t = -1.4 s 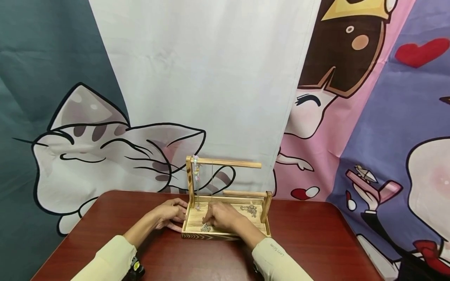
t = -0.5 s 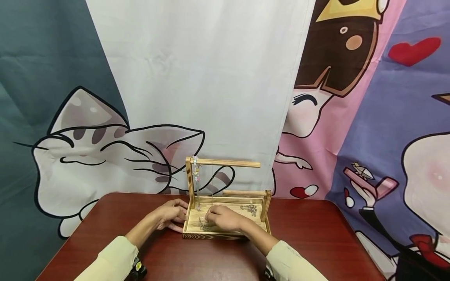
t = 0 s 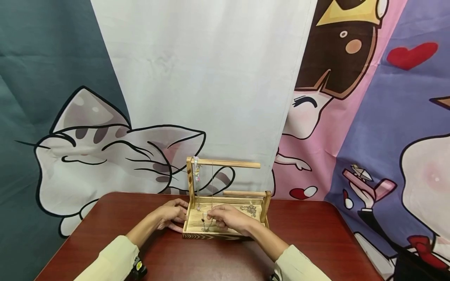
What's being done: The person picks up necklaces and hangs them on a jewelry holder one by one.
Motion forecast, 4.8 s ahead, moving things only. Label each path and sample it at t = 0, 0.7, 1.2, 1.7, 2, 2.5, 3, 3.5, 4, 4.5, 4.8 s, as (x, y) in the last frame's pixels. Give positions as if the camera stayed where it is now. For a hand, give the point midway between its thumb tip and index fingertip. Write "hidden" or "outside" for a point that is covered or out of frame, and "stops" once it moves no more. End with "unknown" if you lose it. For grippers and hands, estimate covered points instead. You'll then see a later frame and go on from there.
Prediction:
silver chain necklace with white bead: (207, 222) (217, 217) (221, 213) (232, 201) (233, 194) (246, 179) (255, 169) (264, 162) (258, 167) (246, 174) (240, 177)
right hand: (207, 221) (215, 206) (222, 199) (229, 186) (235, 175) (247, 160) (258, 145) (268, 140) (259, 149) (248, 156) (240, 160)

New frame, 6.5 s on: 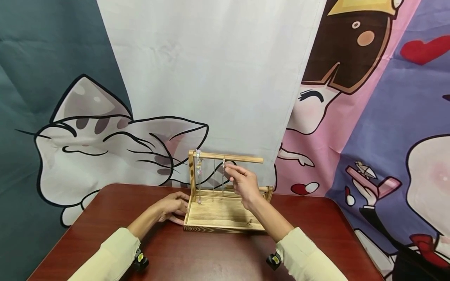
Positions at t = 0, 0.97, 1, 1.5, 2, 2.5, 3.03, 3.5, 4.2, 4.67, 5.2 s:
silver chain necklace with dark pendant: hidden hidden hidden hidden hidden hidden (250, 205) (238, 207) (228, 207) stops
right hand: (225, 168) (234, 186) (233, 187) (234, 198) (235, 201) (238, 204) (231, 216) (215, 219) (241, 207) (247, 208) (239, 205)

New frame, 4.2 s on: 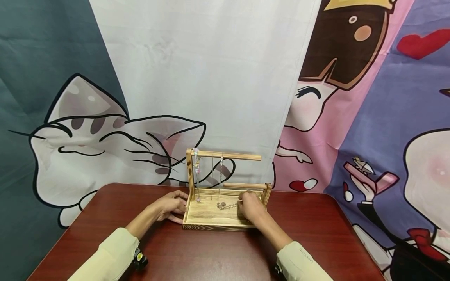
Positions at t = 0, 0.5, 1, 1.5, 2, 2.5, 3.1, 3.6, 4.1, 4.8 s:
silver chain necklace with dark pendant: (227, 205) (227, 205) (225, 206) (226, 206) (228, 205) (229, 205) (233, 207) (237, 203) (241, 198) (248, 188)
right hand: (240, 205) (246, 206) (238, 203) (233, 206) (234, 201) (234, 198) (237, 193) (239, 184) (245, 175) (252, 162)

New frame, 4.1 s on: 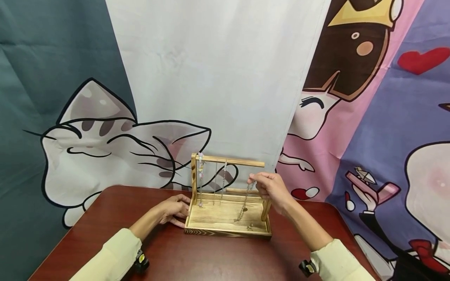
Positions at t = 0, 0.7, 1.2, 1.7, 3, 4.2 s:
silver chain necklace with dark pendant: (245, 203) (252, 193) (262, 176) (272, 159) (265, 166) (244, 178)
right hand: (249, 180) (256, 167) (266, 152) (279, 137) (269, 142) (245, 153)

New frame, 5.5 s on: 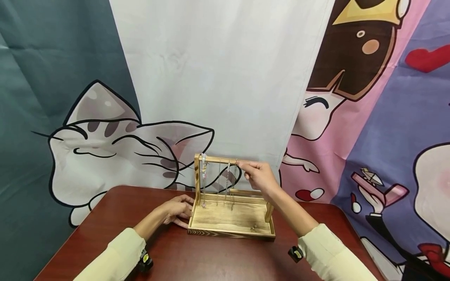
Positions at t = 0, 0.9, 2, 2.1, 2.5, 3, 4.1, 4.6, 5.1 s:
thin gold necklace with ring pendant: (254, 228) (254, 228) (254, 228) (254, 228) (252, 225) (250, 221) (248, 218) stops
right hand: (238, 164) (240, 176) (246, 213) (247, 216) (247, 223) (245, 211) (253, 225) (249, 215) (247, 214)

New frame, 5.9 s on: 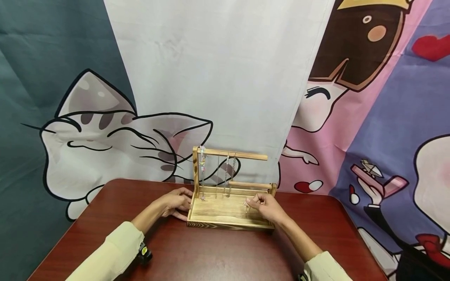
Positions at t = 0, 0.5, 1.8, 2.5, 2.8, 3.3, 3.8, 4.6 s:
thin gold necklace with ring pendant: (247, 207) (247, 207) (251, 206) (255, 194) (259, 187) (262, 182) (267, 173) (271, 166)
right hand: (249, 206) (249, 206) (253, 191) (259, 175) (261, 170) (266, 161) (271, 153) (275, 144)

